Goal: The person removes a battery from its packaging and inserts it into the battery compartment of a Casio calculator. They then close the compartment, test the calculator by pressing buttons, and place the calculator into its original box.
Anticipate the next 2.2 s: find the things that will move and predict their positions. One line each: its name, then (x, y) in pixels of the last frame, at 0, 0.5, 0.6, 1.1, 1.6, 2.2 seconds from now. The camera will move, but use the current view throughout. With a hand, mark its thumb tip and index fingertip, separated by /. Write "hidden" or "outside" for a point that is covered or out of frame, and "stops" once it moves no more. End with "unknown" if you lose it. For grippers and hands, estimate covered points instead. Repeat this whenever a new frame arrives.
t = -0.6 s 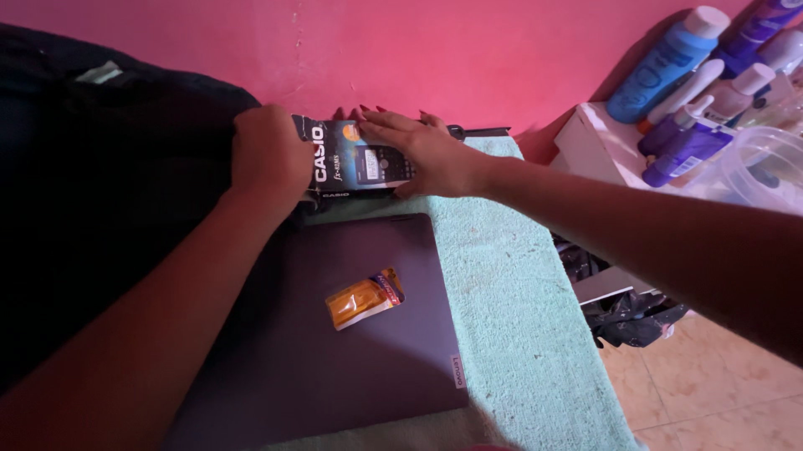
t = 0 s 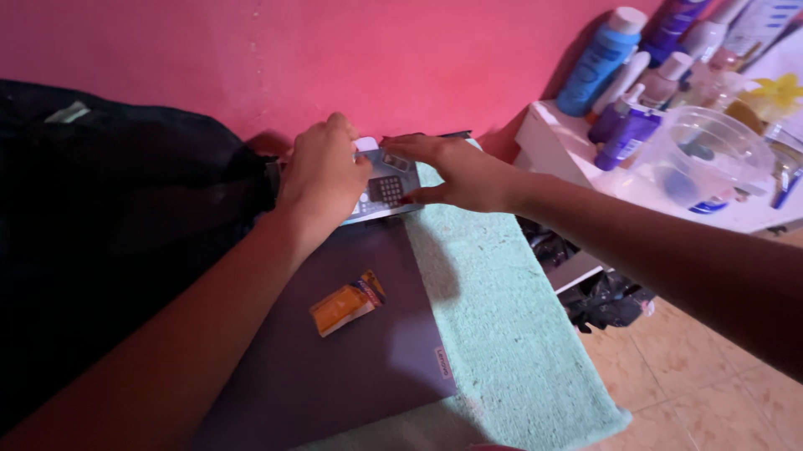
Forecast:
left hand: (358, 155)/(349, 135) (373, 200)/(366, 174) (365, 208)/(359, 184) (311, 248)/(311, 227) (355, 240)/(357, 221) (415, 222)/(416, 214)
right hand: (411, 204)/(384, 145) (453, 231)/(434, 175) (450, 237)/(433, 184) (457, 261)/(442, 213) (489, 273)/(476, 231) (533, 256)/(516, 235)

